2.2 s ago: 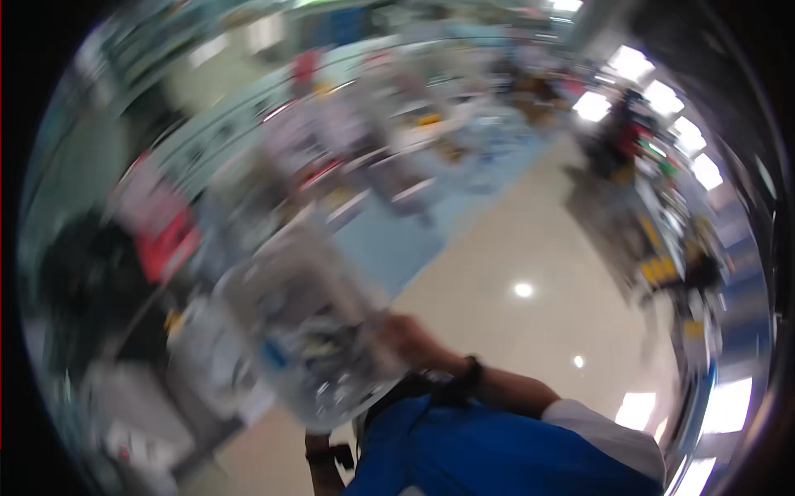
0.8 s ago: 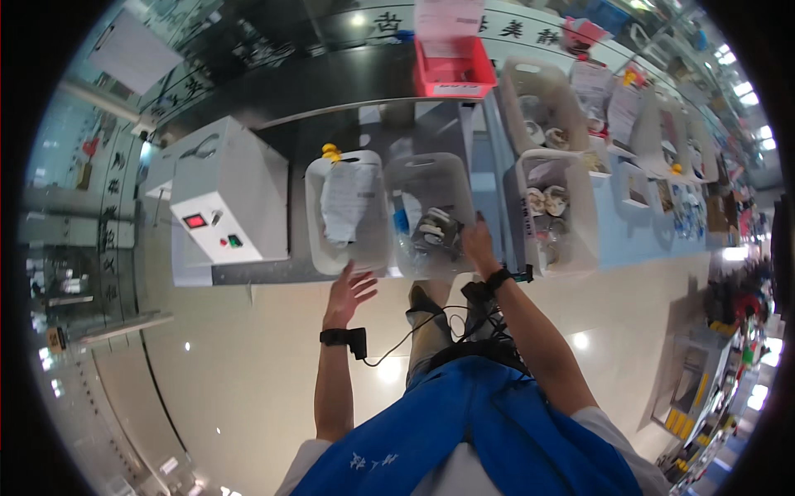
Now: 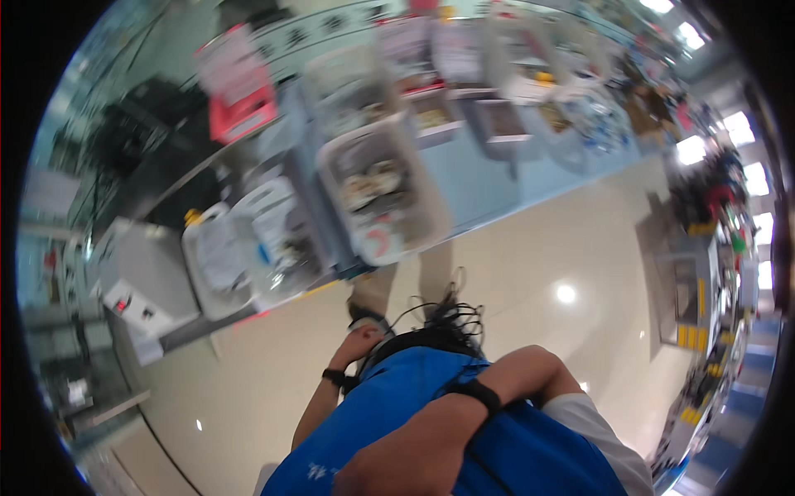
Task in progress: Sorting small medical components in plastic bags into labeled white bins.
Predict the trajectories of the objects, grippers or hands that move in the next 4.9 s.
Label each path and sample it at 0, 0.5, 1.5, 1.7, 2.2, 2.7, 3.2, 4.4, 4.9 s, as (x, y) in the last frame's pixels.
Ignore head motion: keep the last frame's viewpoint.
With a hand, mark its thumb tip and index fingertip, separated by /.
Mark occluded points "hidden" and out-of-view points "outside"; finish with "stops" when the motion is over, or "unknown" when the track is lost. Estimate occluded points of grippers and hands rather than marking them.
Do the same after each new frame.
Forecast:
stack of clear and blue plastic bags: hidden hidden (573, 123) (578, 122) (619, 134) (635, 131) (622, 173) (613, 169) (601, 160)
clear and blue bag with dental part: hidden hidden (626, 122) (626, 122) (651, 123) (656, 129) hidden hidden hidden
clear and blue bag with dental part: hidden hidden hidden hidden hidden hidden hidden (602, 115) (632, 148)
left hand: (386, 337)/(380, 332) (497, 284)/(494, 277) (589, 135)/(566, 132) (589, 132)/(571, 128) (626, 135)/(615, 132) (642, 131)/(631, 129) (633, 174)/(620, 173) (621, 168)/(609, 165) (608, 157)/(597, 156)
right hand: outside (668, 429)/(655, 434) (681, 139)/(673, 140) (639, 124)/(636, 134) (652, 125)/(647, 119) (648, 122)/(640, 118) (595, 125)/(594, 122) (610, 105)/(609, 105) (631, 137)/(626, 137)

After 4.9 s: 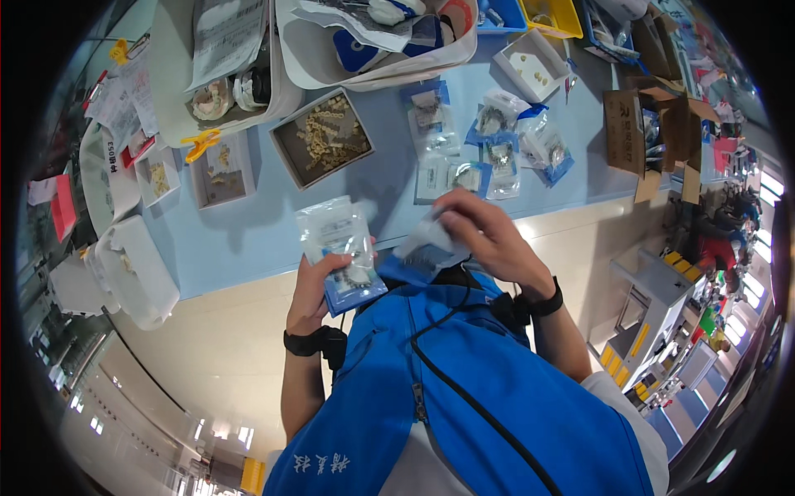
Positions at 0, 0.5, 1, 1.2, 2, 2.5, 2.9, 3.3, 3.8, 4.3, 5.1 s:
stack of clear and blue plastic bags: (340, 254) (387, 315) (371, 303) (387, 281) (287, 373) (210, 396) (152, 377) (133, 363) (125, 358) (169, 344) (173, 350)
clear and blue bag with dental part: (452, 177) (452, 177) (442, 160) (404, 201) (281, 348) (203, 382) (138, 371) (127, 357) (128, 349) (133, 229) (130, 205)
left hand: (354, 254)/(360, 228) (395, 319)/(396, 276) (375, 310)/(377, 270) (384, 287)/(381, 258) (299, 371)/(287, 354) (211, 396)/(207, 378) (149, 377)/(145, 359) (131, 368)/(128, 346) (123, 363)/(122, 340) (163, 348)/(170, 328) (166, 355)/(173, 335)
right hand: (448, 218)/(437, 212) (402, 245)/(394, 214) (450, 165)/(444, 153) (450, 128)/(437, 120) (271, 350)/(272, 340) (194, 385)/(199, 374) (138, 388)/(129, 357) (125, 369)/(118, 342) (126, 360)/(123, 340) (126, 248)/(131, 232) (121, 223)/(128, 217)

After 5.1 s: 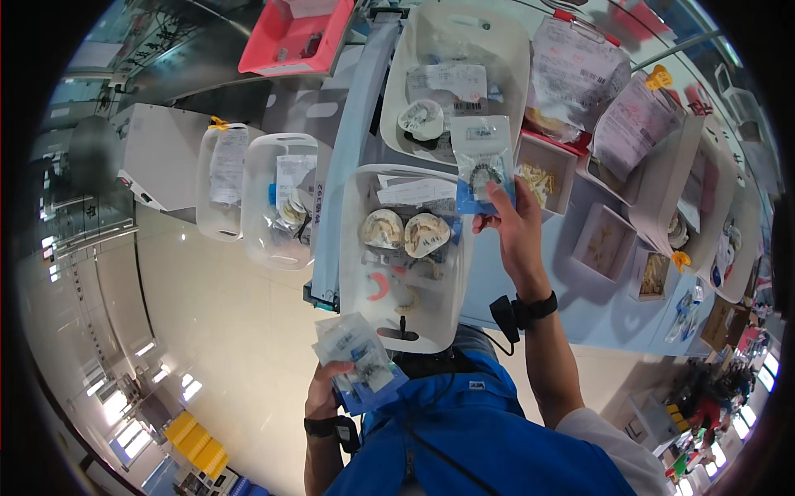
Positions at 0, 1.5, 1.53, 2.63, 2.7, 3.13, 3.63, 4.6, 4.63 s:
stack of clear and blue plastic bags: (359, 362) (354, 362) (354, 361) (354, 353) (354, 355) (363, 357) (358, 396) (277, 365) (278, 362)
clear and blue bag with dental part: (483, 165) (454, 123) stops
left hand: (351, 367)/(358, 339) (347, 367)/(354, 341) (346, 367)/(353, 341) (345, 354)/(355, 332) (345, 356)/(355, 334) (352, 359)/(361, 335) (358, 406)/(357, 369) (270, 371)/(279, 342) (269, 369)/(277, 339)
right hand: (496, 185)/(490, 182) (437, 372)/(448, 353) (439, 370)/(450, 353) (453, 384)/(466, 374) (444, 374)/(459, 366) (411, 352)/(418, 348) (396, 411)/(399, 380) (410, 324)/(420, 312) (426, 311)/(438, 299)

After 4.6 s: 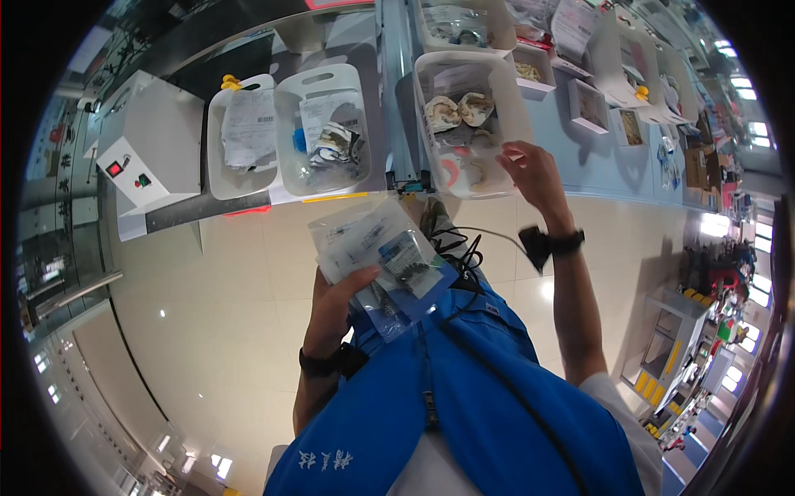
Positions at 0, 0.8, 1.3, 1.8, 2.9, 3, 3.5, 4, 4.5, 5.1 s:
stack of clear and blue plastic bags: (383, 263) (392, 243) (391, 252) (387, 259) (360, 256) (350, 252) (263, 212) (246, 208) (274, 235) (257, 238)
left hand: (377, 270)/(371, 239) (389, 246)/(376, 220) (387, 253)/(372, 227) (383, 262)/(374, 234) (350, 265)/(353, 230) (336, 254)/(340, 225) (243, 215)/(269, 191) (221, 207)/(251, 183) (260, 245)/(284, 226) (235, 247)/(264, 216)
right hand: (505, 157)/(507, 149) (482, 168)/(480, 155) (475, 131)/(478, 100) (508, 167)/(503, 156) (389, 260)/(386, 229) (378, 256)/(377, 224) (275, 230)/(300, 199) (260, 225)/(290, 197) (288, 243)/(306, 227) (287, 241)/(309, 221)

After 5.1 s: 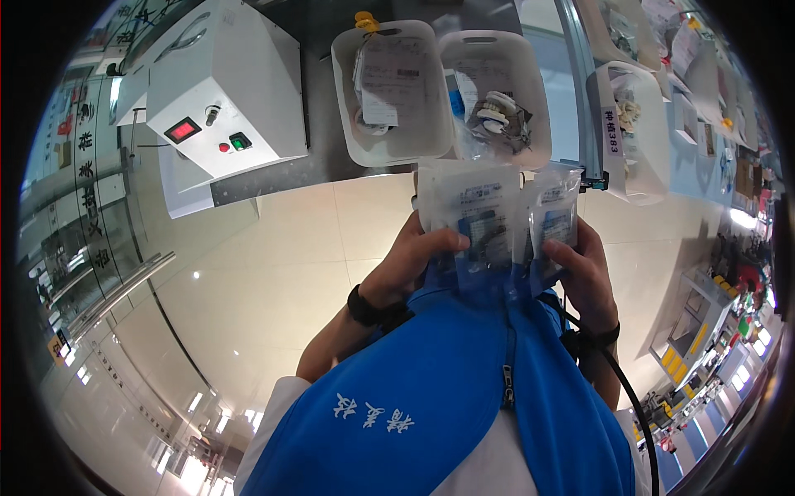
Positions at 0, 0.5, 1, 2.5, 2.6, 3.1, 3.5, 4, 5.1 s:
stack of clear and blue plastic bags: (484, 229) (493, 230) (489, 231) (424, 188) (426, 188) (458, 188) (458, 188) (462, 194) (466, 210)
left hand: (468, 243)/(474, 200) (482, 245)/(486, 202) (476, 240)/(480, 204) (426, 188)/(453, 164) (431, 189)/(453, 166) (458, 182)/(457, 170) (453, 185)/(449, 165) (460, 196)/(449, 176) (427, 188)/(438, 175)
right hand: (552, 245)/(542, 215) (533, 248)/(523, 228) (539, 244)/(530, 226) (565, 161)/(558, 149) (564, 173)/(554, 158) (503, 207)/(493, 192) (511, 193)/(505, 172) (517, 198)/(505, 187) (518, 212)/(503, 201)

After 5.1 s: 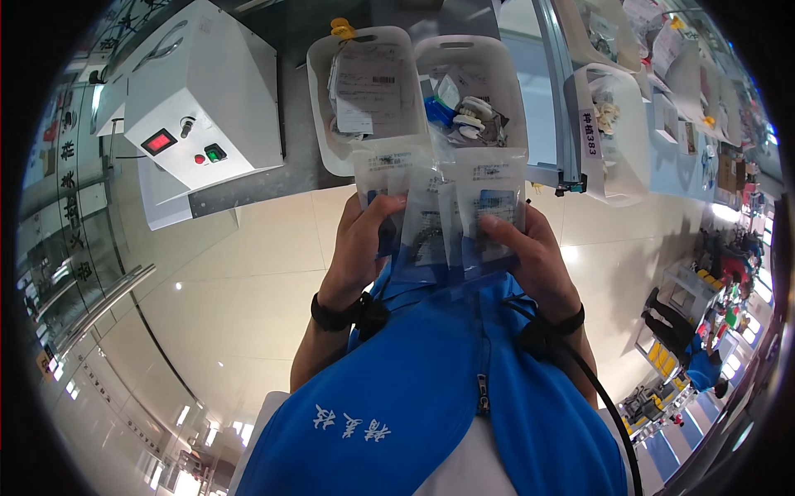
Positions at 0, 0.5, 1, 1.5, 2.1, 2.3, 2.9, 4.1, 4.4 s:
stack of clear and blue plastic bags: (441, 217) (479, 211) (599, 256) (667, 286) (690, 239) (699, 217) (666, 150) (732, 196) (744, 203)
clear and blue bag with dental part: hidden hidden hidden hidden (722, 180) (722, 180) hidden (701, 164) (730, 177)
left hand: (400, 196)/(412, 182) (430, 191)/(445, 187) (605, 268)/(590, 238) (671, 299)/(663, 277) (695, 245)/(689, 236) (703, 219)/(698, 216) (670, 141)/(664, 141) (736, 197)/(726, 182) (747, 206)/(739, 187)
right hand: (494, 217)/(479, 206) (540, 212)/(521, 200) (635, 263)/(616, 248) (675, 300)/(666, 286) (699, 241)/(691, 229) (710, 220)/(702, 209) (697, 169)/(699, 164) (707, 162)/(709, 155) (735, 181)/(731, 175)

